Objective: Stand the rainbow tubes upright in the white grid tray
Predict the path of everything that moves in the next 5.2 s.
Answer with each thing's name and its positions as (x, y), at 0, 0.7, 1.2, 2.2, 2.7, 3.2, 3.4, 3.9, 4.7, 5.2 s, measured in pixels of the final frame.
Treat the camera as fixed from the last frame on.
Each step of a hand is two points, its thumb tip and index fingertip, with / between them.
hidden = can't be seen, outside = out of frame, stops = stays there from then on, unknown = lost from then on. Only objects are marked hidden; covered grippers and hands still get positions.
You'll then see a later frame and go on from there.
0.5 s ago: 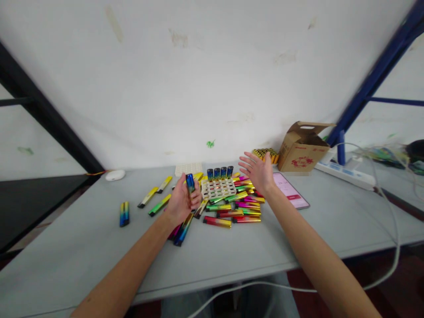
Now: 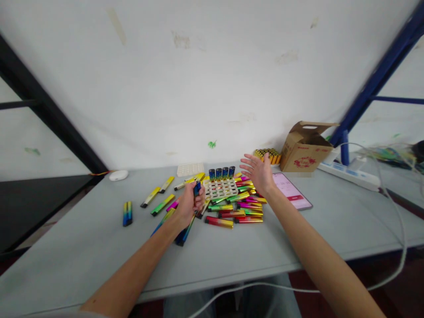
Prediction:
blue-gold gradient lighter: (197, 190) (197, 190) (199, 185) (202, 175) stops
left hand: (198, 182)/(200, 194) (198, 182)/(200, 192) (201, 179)/(202, 181) (210, 177)/(209, 173) (208, 180)/(209, 176) (209, 180)/(209, 175) (209, 180)/(208, 178) (208, 186)/(201, 164) (190, 192)/(187, 193) (188, 190)/(191, 189)
right hand: (269, 152)/(244, 157) (263, 152)/(244, 157) (263, 152)/(242, 158) (232, 197)/(231, 177) (232, 197)/(230, 177) (230, 196)/(231, 176) (230, 194)/(231, 177) (243, 175)/(237, 175) (234, 178)/(233, 179) (239, 174)/(238, 173)

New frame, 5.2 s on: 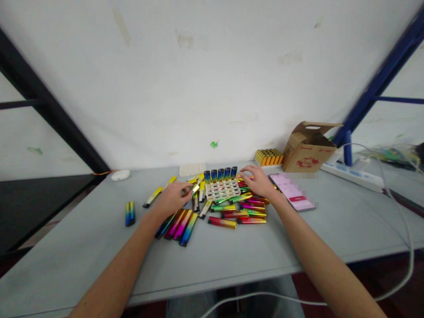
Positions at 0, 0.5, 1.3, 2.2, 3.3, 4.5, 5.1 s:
blue-gold gradient lighter: (186, 190) (185, 181) (205, 176) (209, 184) (194, 179) stops
left hand: (190, 191)/(193, 189) (191, 184)/(190, 179) (220, 185)/(215, 169) (209, 176)/(215, 181) (190, 167)/(195, 177) (194, 165)/(197, 187) (195, 170)/(196, 185)
right hand: (241, 174)/(240, 174) (247, 167)/(244, 166) (220, 194)/(220, 177) (241, 177)/(234, 180) (242, 173)/(239, 167) (233, 186)/(234, 179) (234, 183)/(234, 179)

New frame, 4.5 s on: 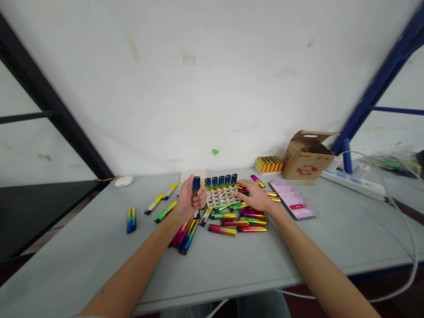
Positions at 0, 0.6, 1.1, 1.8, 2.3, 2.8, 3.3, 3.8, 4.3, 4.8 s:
blue-gold gradient lighter: (196, 187) (194, 188) (197, 189) (212, 189) (223, 193) (237, 179) (234, 181) stops
blue-gold gradient lighter: (131, 220) (131, 220) (131, 220) (131, 220) (131, 220) (131, 220) (131, 220) (131, 220) (131, 220) (124, 212)
left hand: (195, 172)/(198, 194) (197, 177)/(197, 192) (199, 178)/(200, 194) (219, 188)/(218, 186) (228, 203)/(231, 198) (215, 196)/(217, 195) (188, 187)/(187, 183) (193, 192)/(191, 187) (146, 216)/(129, 203) (123, 216)/(115, 221)
right hand: (234, 193)/(234, 186) (235, 190)/(235, 185) (237, 186)/(234, 187) (245, 180)/(238, 178) (230, 192)/(228, 190) (242, 180)/(239, 176) (239, 183)/(236, 178) (242, 182)/(237, 177) (251, 176)/(247, 172) (248, 177)/(244, 174)

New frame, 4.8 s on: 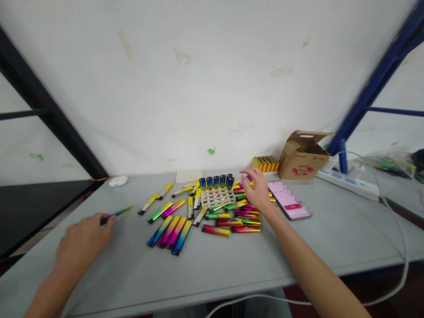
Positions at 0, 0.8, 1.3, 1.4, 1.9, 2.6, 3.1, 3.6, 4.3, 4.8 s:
blue-gold gradient lighter: (116, 214) (178, 182) (192, 186) (192, 189) (193, 190) (197, 194) (207, 197) (219, 197) (228, 180) (224, 182)
left hand: (116, 217)/(108, 222) (174, 165)/(184, 175) (196, 176)/(200, 184) (191, 174)/(203, 185) (195, 184)/(196, 195) (198, 187)/(199, 199) (208, 190)/(210, 193) (225, 203)/(224, 197) (200, 190)/(197, 182) (213, 204)/(206, 186)
right hand: (244, 177)/(239, 175) (245, 176)/(238, 177) (246, 177)/(237, 176) (246, 177)/(238, 176) (243, 178)/(235, 178) (244, 179)/(236, 176) (244, 179)/(238, 176) (223, 196)/(220, 192) (231, 184)/(227, 181) (227, 187)/(224, 184)

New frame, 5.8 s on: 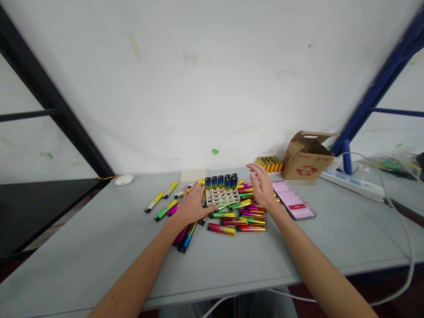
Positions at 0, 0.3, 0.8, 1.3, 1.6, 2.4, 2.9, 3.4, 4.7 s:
blue-gold gradient lighter: (208, 183) (208, 183) (207, 170) (205, 175) (207, 181) stops
blue-gold gradient lighter: (235, 183) (235, 183) (236, 169) (233, 172) (232, 176) (231, 181) stops
blue-gold gradient lighter: (227, 184) (227, 184) (228, 170) (225, 173) (226, 178) stops
blue-gold gradient lighter: (187, 237) (187, 237) (187, 237) (187, 237) (187, 237) (187, 237) (187, 237) (182, 220) (230, 191)
white grid tray: (223, 196) (223, 196) (222, 185) (220, 190) (223, 193) (222, 194) (218, 195) stops
left hand: (217, 206)/(210, 189) (217, 207)/(210, 188) (215, 194)/(208, 174) (215, 198)/(208, 178) (217, 203)/(212, 183) (205, 202)/(200, 187) (190, 242)/(186, 237) (183, 221)/(185, 217) (209, 187)/(213, 184)
right hand: (252, 175)/(246, 166) (233, 201)/(235, 177) (232, 192)/(234, 169) (231, 195)/(234, 172) (233, 199)/(233, 175) (230, 200)/(233, 179) (228, 202)/(231, 183) (230, 200)/(233, 179) (224, 195)/(222, 196)

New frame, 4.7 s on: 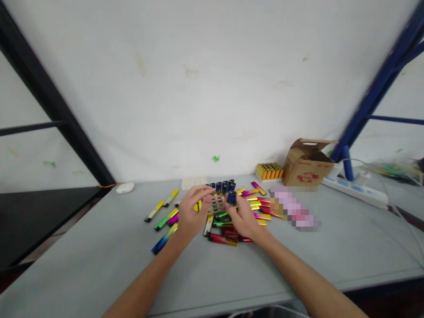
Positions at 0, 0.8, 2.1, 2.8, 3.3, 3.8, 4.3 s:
blue-gold gradient lighter: (231, 201) (244, 196) (218, 200) (197, 188) (194, 192) (198, 196) (199, 197)
left hand: (210, 195)/(215, 192) (210, 212)/(206, 193) (217, 208)/(217, 204) (206, 193)/(205, 190) (197, 185)/(201, 188) (200, 189)/(204, 195) (201, 191)/(204, 197)
right hand: (226, 203)/(224, 204) (243, 186)/(244, 200) (227, 199)/(222, 195) (240, 190)/(238, 186) (239, 191)/(236, 188) stops

